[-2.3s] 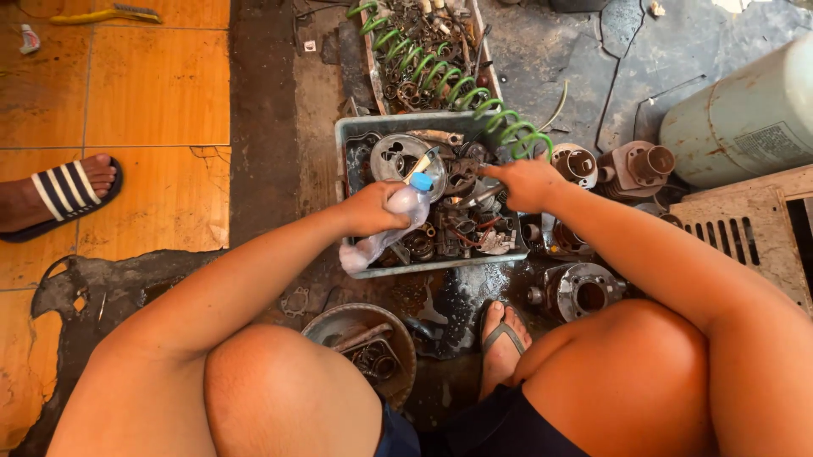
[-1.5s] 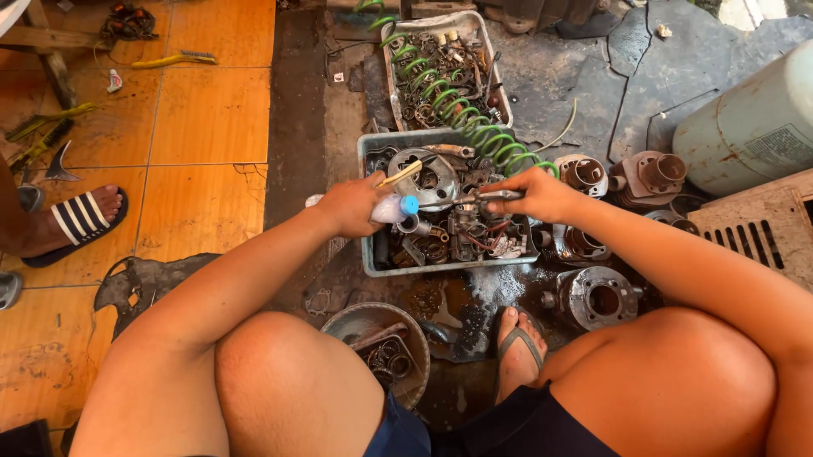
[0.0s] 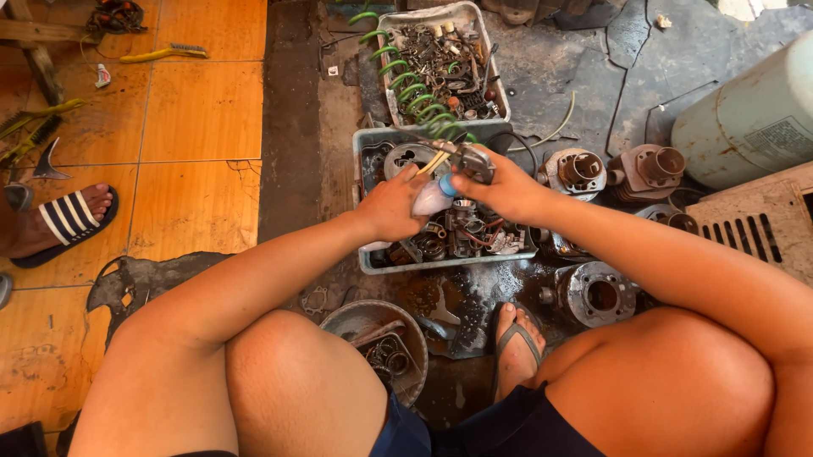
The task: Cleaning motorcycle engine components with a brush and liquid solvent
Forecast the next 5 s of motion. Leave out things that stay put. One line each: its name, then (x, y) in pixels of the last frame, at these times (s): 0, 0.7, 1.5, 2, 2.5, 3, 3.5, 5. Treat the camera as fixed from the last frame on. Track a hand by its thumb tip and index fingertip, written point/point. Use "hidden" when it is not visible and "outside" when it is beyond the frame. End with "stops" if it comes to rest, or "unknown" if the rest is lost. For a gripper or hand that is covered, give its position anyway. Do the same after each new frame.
clear plastic bottle with blue cap: (428, 199) (433, 265) (375, 208) (373, 199) (366, 197) (368, 200) (366, 202) (370, 211)
small wooden-handled brush: (432, 164) (434, 172) (436, 182) (443, 177) (436, 176) (437, 180) (439, 183) (440, 194)
metal air blow gun on green coiled hose: (466, 159) (445, 174) (502, 209) (491, 228) (499, 210) (499, 211) (496, 225) (495, 220)
left hand: (423, 220)/(430, 187) (478, 233)/(479, 204) (421, 225)/(418, 208) (426, 224)/(424, 205) (418, 220)/(417, 199) (421, 225)/(417, 204) stops
right hand: (453, 186)/(453, 171) (429, 191)/(438, 195) (501, 210)/(491, 205) (489, 235)/(475, 225) (500, 220)/(479, 207) (502, 223)/(484, 205) (487, 243)/(481, 229) (478, 233)/(485, 232)

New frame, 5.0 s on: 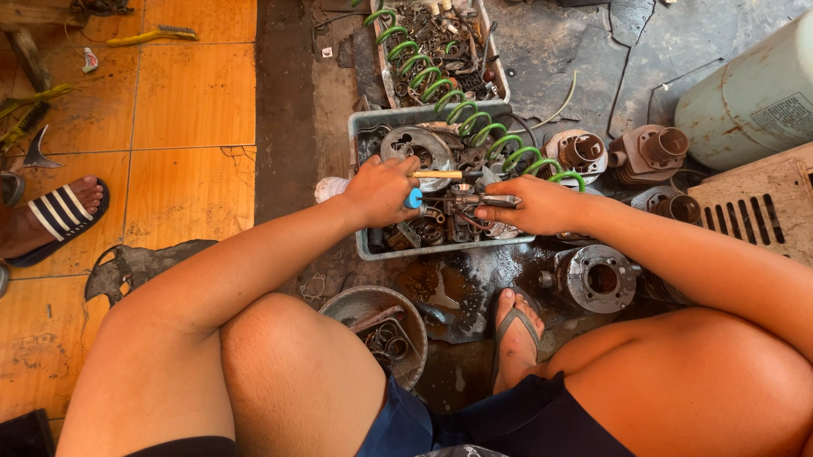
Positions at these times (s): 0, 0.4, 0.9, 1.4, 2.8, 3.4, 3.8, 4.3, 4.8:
clear plastic bottle with blue cap: (366, 194) (365, 194) (366, 195) (365, 196) (364, 196) (364, 197) (354, 194) (393, 215) (473, 215)
small wooden-handled brush: (437, 175) (437, 176) (438, 177) (438, 178) (436, 177) (436, 178) (425, 168) (397, 118) (394, 133)
metal air blow gun on green coiled hose: (493, 201) (493, 200) (493, 201) (493, 201) (492, 198) (492, 200) (492, 201) (476, 194) (483, 180)
left hand: (415, 211)/(410, 190) (416, 212)/(411, 191) (416, 214)/(412, 193) (417, 213)/(411, 192) (415, 213)/(410, 194) (416, 213)/(411, 194) (405, 206)/(399, 190) (411, 166)/(396, 169) (427, 156)/(410, 183)
right hand: (475, 214)/(483, 213) (474, 213)/(481, 214) (476, 214)/(484, 213) (475, 214)/(484, 210) (470, 213)/(484, 200) (471, 215)/(481, 207) (487, 216)/(490, 206) (462, 238)/(454, 198) (522, 220)/(489, 191)

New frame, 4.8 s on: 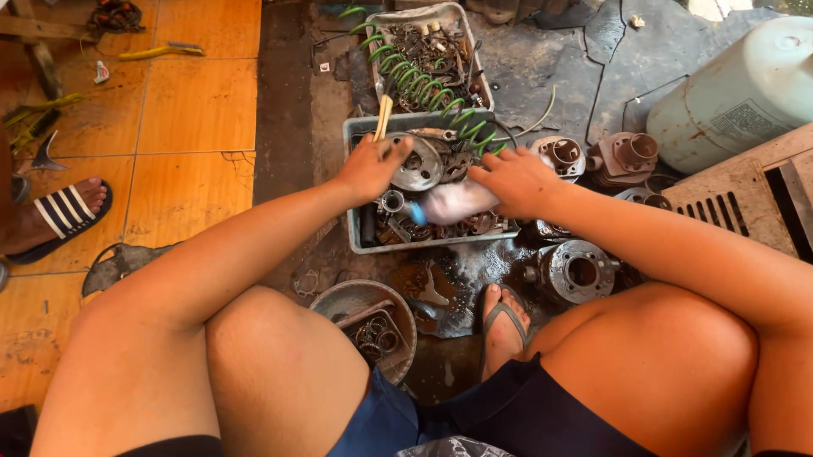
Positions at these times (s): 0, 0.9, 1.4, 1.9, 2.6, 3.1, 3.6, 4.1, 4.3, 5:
clear plastic bottle with blue cap: (457, 202) (460, 165) (467, 173) (470, 177) (503, 157) (483, 130) (498, 144) (491, 146) stops
small wooden-handled brush: (384, 119) (409, 174) (424, 178) (420, 186) (417, 188) (398, 168) (404, 173) stops
grey metal carburetor body: (395, 207) (395, 207) hidden hidden (409, 209) (408, 204) (416, 208) stops
left hand: (412, 138)/(398, 168) (383, 218)/(392, 187) (404, 196)/(403, 193) (397, 197)/(400, 191) (381, 201)/(388, 195) (413, 225)/(407, 200) (415, 220)/(414, 204) stops
right hand: (503, 205)/(472, 179) (464, 162)/(453, 152) (481, 170)/(471, 164) (483, 176)/(475, 169) (523, 161)/(501, 142) (507, 129)/(469, 111) (524, 136)/(494, 125) (518, 141)/(489, 127) stops

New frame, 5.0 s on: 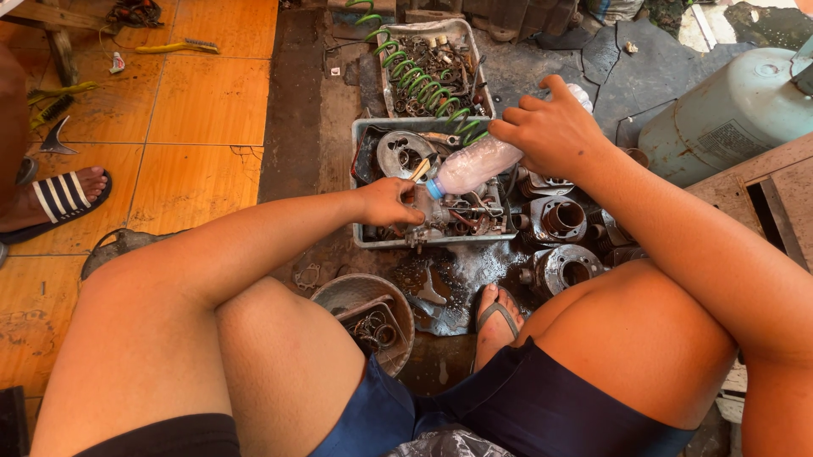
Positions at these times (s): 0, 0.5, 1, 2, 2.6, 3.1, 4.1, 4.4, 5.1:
clear plastic bottle with blue cap: (499, 149) (500, 148) (502, 149) (500, 147) (504, 149) (501, 150) (497, 112) (500, 122) (502, 112)
small wooden-handled brush: (419, 171) (417, 168) (416, 167) (413, 163) (402, 145) (385, 139) (414, 155) (423, 156) (430, 157)
grey metal carburetor body: (426, 208) (425, 206) (424, 203) (423, 199) (416, 177) (407, 170) (424, 187) (429, 191) (432, 196)
left hand: (422, 220)/(423, 201) (422, 216)/(426, 202) (421, 214)/(421, 195) (419, 210)/(422, 193) (417, 195)/(416, 182) (415, 186)/(393, 155) (404, 185)/(396, 182) (411, 198)/(404, 188) (413, 211)/(409, 194)
right hand: (524, 144)/(503, 130) (523, 145)/(502, 130) (523, 140)/(515, 138) (527, 146)/(508, 129) (530, 140)/(519, 135) (523, 153)/(514, 133) (485, 163)/(494, 119) (489, 191)/(487, 108) (522, 154)/(516, 109)

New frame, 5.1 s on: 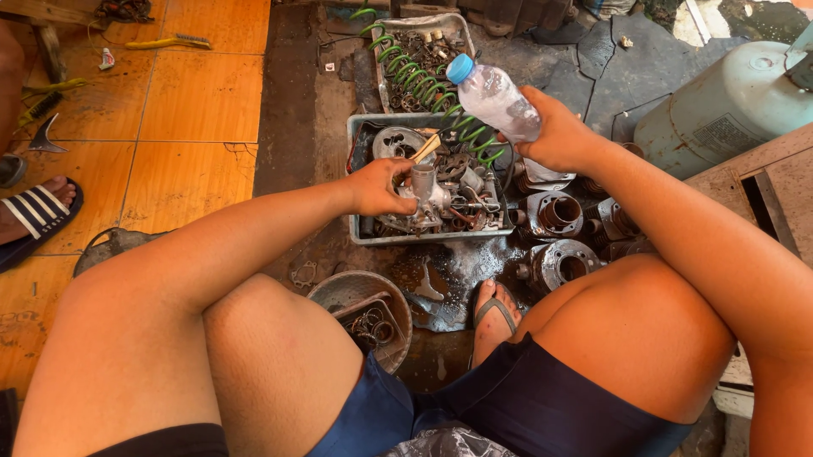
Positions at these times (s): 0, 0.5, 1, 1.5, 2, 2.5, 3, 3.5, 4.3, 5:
clear plastic bottle with blue cap: (498, 104) (460, 129) (452, 140) (482, 125) (498, 142) (498, 143) (491, 145) (481, 144) stops
small wooden-handled brush: (426, 150) (425, 153) (417, 153) (418, 140) (417, 150) (414, 161) (412, 166) (407, 166) (399, 161) (404, 158)
grey metal carburetor body: (428, 189) (432, 189) (431, 184) (424, 183) (419, 191) (414, 200) (412, 204) (405, 202) stops
left hand: (409, 205)/(405, 187) (411, 205)/(407, 188) (413, 202)/(410, 183) (408, 202)/(405, 179) (410, 216)/(413, 174) (405, 225)/(406, 171) (402, 228)/(399, 197) (405, 224)/(393, 202) (413, 205)/(400, 189) (406, 224)/(398, 192)
right hand: (518, 146)/(512, 102) (480, 179)/(468, 120) (462, 194)/(456, 121) (491, 170)/(505, 122) (528, 131)/(511, 129) (518, 140)/(512, 130) (507, 139)/(487, 130) (486, 132)/(482, 130) (488, 125)/(484, 126) (486, 128)/(477, 124)

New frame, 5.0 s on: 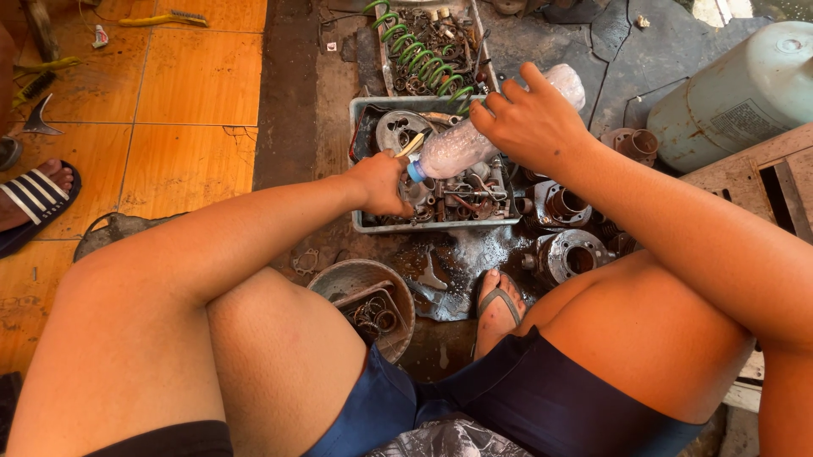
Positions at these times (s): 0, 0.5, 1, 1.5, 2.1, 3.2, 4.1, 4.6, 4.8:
clear plastic bottle with blue cap: (490, 128) (486, 134) (485, 132) (487, 135) (488, 135) (485, 136) (457, 147) (463, 148) (469, 141)
small wooden-handled brush: (410, 146) (414, 149) (415, 149) (414, 147) (409, 146) (385, 145) (386, 172) stops
grey metal carburetor body: (412, 189) (409, 190) (410, 189) (406, 185) (404, 180) (399, 155) (384, 196) (385, 202) (387, 202)
left hand: (412, 216)/(404, 182) (403, 221)/(402, 182) (409, 217)/(406, 177) (410, 215)/(407, 164) (417, 204)/(403, 162) (402, 155)/(377, 144) (393, 171)/(378, 190) (398, 173)/(379, 184) (403, 180)/(380, 177)
right hand: (499, 116)/(489, 111) (492, 121)/(487, 118) (488, 123)/(482, 113) (491, 125)/(490, 122) (493, 127)/(484, 115) (495, 135)/(493, 123) (450, 143)/(438, 135) (460, 150)/(459, 136) (466, 137)/(466, 129)

